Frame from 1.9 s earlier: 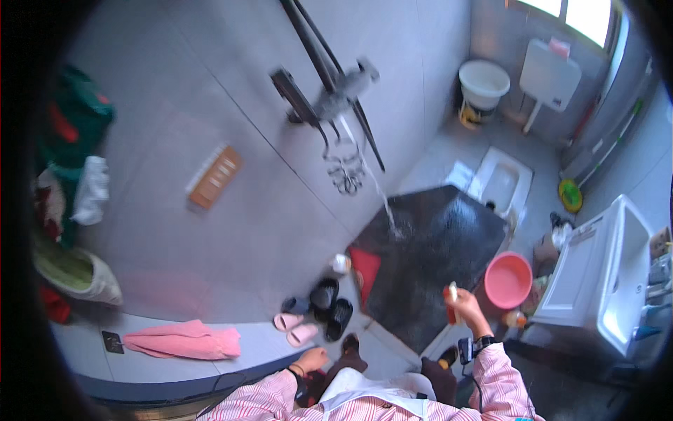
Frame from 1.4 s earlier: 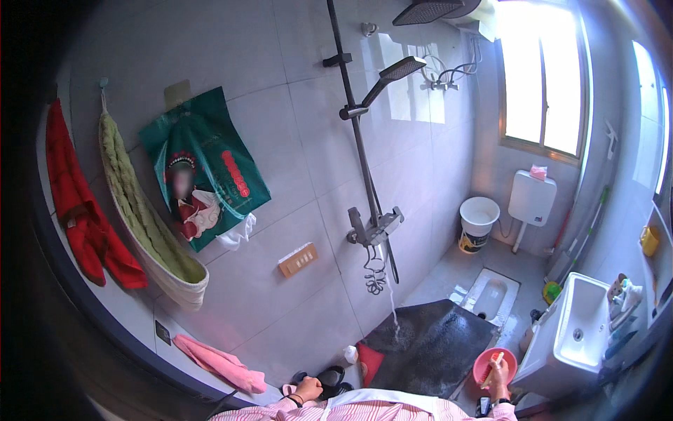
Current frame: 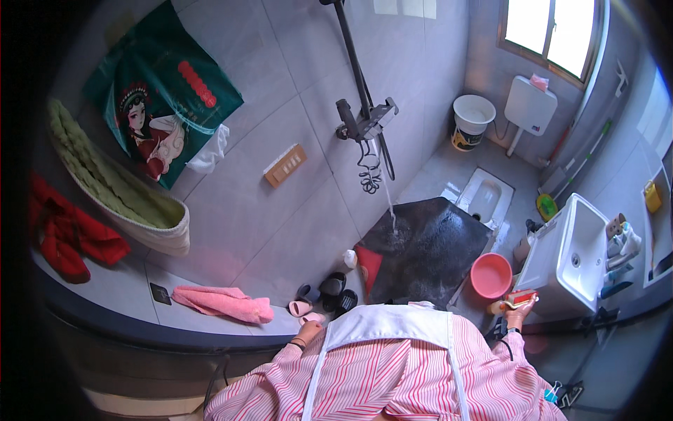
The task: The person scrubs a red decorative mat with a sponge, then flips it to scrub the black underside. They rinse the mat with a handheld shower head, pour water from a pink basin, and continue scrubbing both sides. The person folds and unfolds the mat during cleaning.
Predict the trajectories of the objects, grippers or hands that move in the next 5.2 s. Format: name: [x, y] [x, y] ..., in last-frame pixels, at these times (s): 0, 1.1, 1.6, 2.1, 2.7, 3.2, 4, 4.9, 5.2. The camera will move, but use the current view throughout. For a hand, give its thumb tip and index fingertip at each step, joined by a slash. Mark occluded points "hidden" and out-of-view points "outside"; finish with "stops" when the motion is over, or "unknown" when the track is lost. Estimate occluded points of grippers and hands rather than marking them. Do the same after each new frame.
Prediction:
white scrub brush with red bristles: [520, 299] [512, 291] [520, 298] [513, 307] [501, 311] [498, 310] [496, 343] [491, 316] [455, 308]
right hand: [536, 293]/[526, 288] [530, 285]/[518, 280] [530, 290]/[521, 286] [530, 301]/[517, 296] [513, 302]/[504, 300] [508, 301]/[502, 299] [507, 335]/[500, 334] [501, 306]/[494, 303] [462, 295]/[455, 296]

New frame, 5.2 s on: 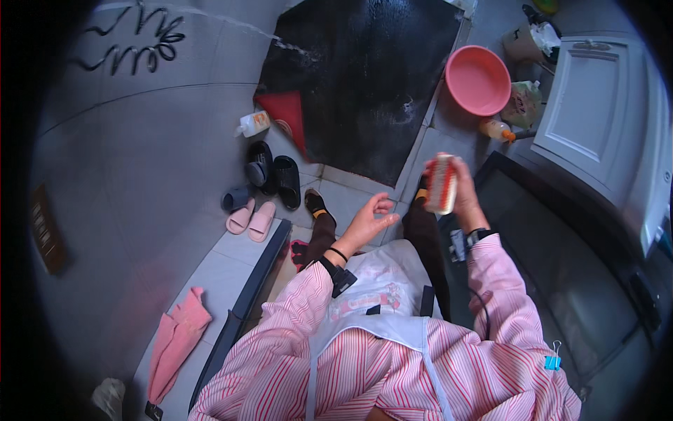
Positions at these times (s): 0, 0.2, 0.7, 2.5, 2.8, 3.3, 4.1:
white scrub brush with red bristles: [442, 184] [390, 202] [367, 201] [361, 206] [360, 206] [360, 205] [348, 203]
pink plastic basin: [477, 81] [477, 81] [477, 81] [396, 32] [462, 7] [409, 144] [388, 118]
left hand: [395, 217]/[387, 199] [395, 205]/[387, 186] [369, 202]/[368, 194] [360, 205]/[362, 201] [360, 205]/[361, 200] [359, 203]/[364, 201] [342, 203]/[346, 197]
right hand: [450, 160]/[437, 158] [384, 182]/[383, 177] [469, 107]/[454, 108] [428, 53]/[431, 53] [481, 29]/[496, 27] [426, 173]/[425, 174] [422, 161]/[419, 159]

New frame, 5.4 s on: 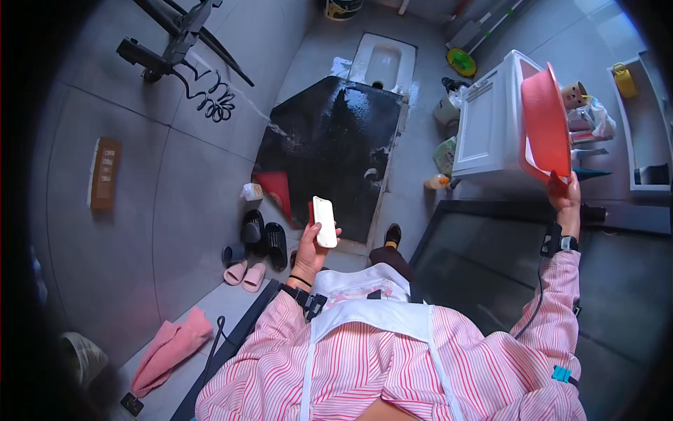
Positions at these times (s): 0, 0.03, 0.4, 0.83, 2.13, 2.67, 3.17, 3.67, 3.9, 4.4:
white scrub brush with red bristles: [323, 222] [324, 222] [312, 222] [364, 214] [357, 231] [356, 221] [352, 216] [343, 213] [343, 166] [368, 183]
red mat with black underside: [328, 156] [328, 156] [328, 156] [328, 156] [329, 206] [334, 200] [335, 194] [334, 191] [334, 200] [335, 191]
left hand: [315, 224]/[323, 214] [317, 223]/[324, 213] [308, 224]/[314, 216] [357, 215]/[355, 213] [350, 243]/[351, 244] [351, 239]/[351, 239] [349, 240]/[349, 240] [354, 241]/[355, 242] [352, 245]/[354, 247] [329, 222]/[329, 221]
right hand: [568, 165]/[558, 160] [569, 167]/[559, 162] [570, 177]/[556, 170] [370, 216]/[369, 218] [361, 239]/[355, 226] [361, 227]/[353, 217] [361, 217]/[352, 211] [351, 217]/[342, 211] [355, 172]/[352, 166] [370, 185]/[370, 183]

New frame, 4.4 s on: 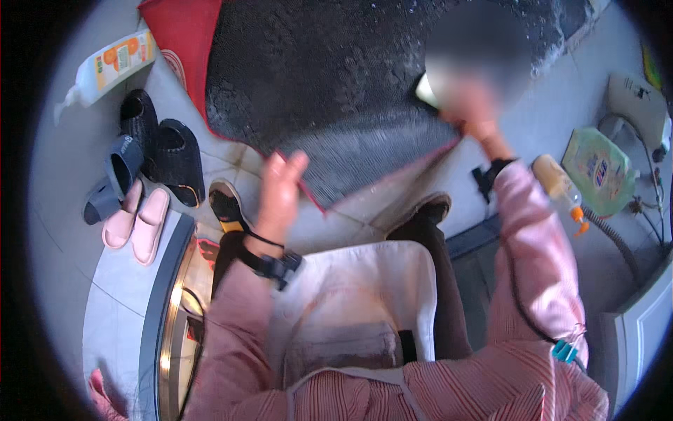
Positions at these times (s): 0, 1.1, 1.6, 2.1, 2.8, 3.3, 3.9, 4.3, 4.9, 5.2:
white scrub brush with red bristles: [435, 88] [321, 160] [461, 65] [469, 43] [420, 35] [459, 36] [301, 82] [344, 19] [355, 102] [513, 64]
red mat with black underside: [347, 79] [359, 71] [346, 66] [357, 60] [359, 41] [366, 40] [365, 33] stops
left hand: [299, 162]/[302, 152] [302, 155]/[302, 150] [311, 120]/[317, 107] [324, 93]/[329, 95] [289, 99]/[293, 96] [284, 107]/[288, 109] [280, 112]/[282, 116] [279, 109]/[282, 116] [269, 109]/[273, 119] [286, 109]/[281, 113]
right hand: [440, 96]/[440, 90] [335, 180]/[324, 149] [449, 84]/[462, 59] [449, 59]/[456, 37] [417, 63]/[423, 35] [441, 56]/[444, 35] [328, 84]/[319, 70] [353, 45]/[351, 19] [380, 115]/[378, 91] [498, 76]/[512, 58]

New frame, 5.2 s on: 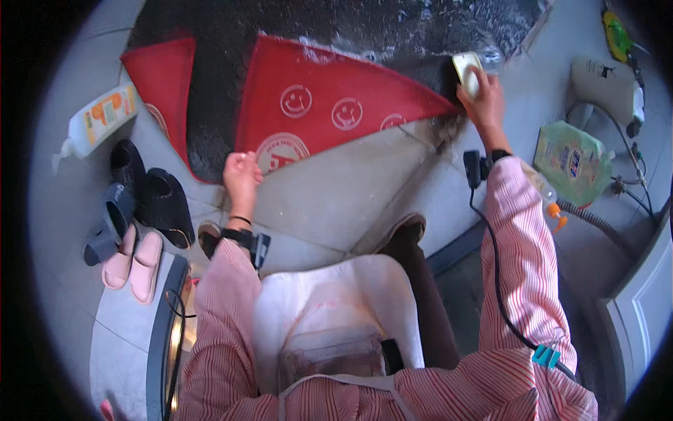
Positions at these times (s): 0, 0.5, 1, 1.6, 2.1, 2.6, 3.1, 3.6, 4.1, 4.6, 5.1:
white scrub brush with red bristles: [469, 74] [408, 146] [340, 211] [453, 35] outside [492, 39] [486, 70] [458, 97] [425, 117] [425, 115] [425, 57]
red mat with black underside: [326, 68] [329, 60] [319, 89] [330, 73] stops
left hand: [258, 151]/[254, 155] [303, 103]/[288, 60] [296, 144]/[259, 106] [288, 151]/[251, 108] [287, 150]/[249, 107] [277, 151]/[243, 107] [267, 154]/[235, 111] [236, 97]/[214, 53] [317, 143]/[281, 95] stops
right hand: [455, 88]/[466, 68] [404, 161]/[423, 121] [347, 224]/[348, 189] [429, 47]/[441, 31] [425, 8]/outside [481, 51]/[493, 43] [471, 87]/[477, 76] [451, 116]/[459, 101] [427, 140]/[434, 119] [424, 137]/[433, 114] [431, 83]/[439, 60]

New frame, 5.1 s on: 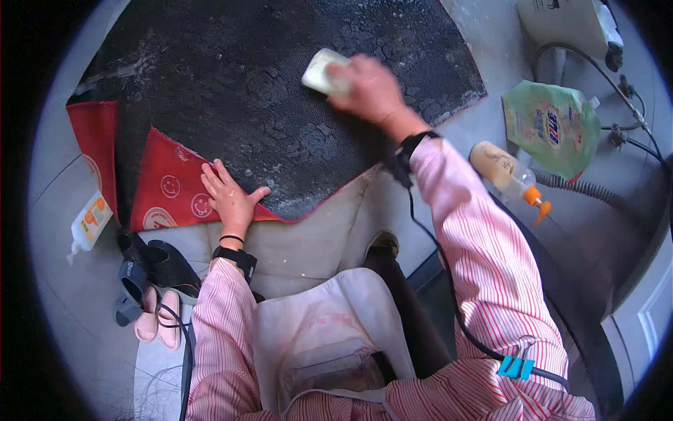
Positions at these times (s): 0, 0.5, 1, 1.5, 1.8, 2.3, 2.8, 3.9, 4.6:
white scrub brush with red bristles: [328, 73] [309, 184] [332, 141] [406, 77] [386, 117] [198, 127] [154, 110] [168, 96] [273, 120]
left hand: [265, 192]/[218, 160] [267, 190]/[219, 159] [268, 190]/[219, 159] [280, 201]/[232, 167] [295, 234]/[261, 198] [201, 162]/[156, 138] [205, 162]/[162, 137] [240, 185]/[204, 154] [231, 182]/[196, 155]
right hand: [345, 97]/[344, 70] [333, 179]/[323, 159] [352, 148]/[353, 119] [394, 93]/[417, 67] [384, 139]/[392, 112] [223, 124]/[204, 114] [175, 114]/[159, 100] [198, 60]/[196, 35] [279, 138]/[271, 111]

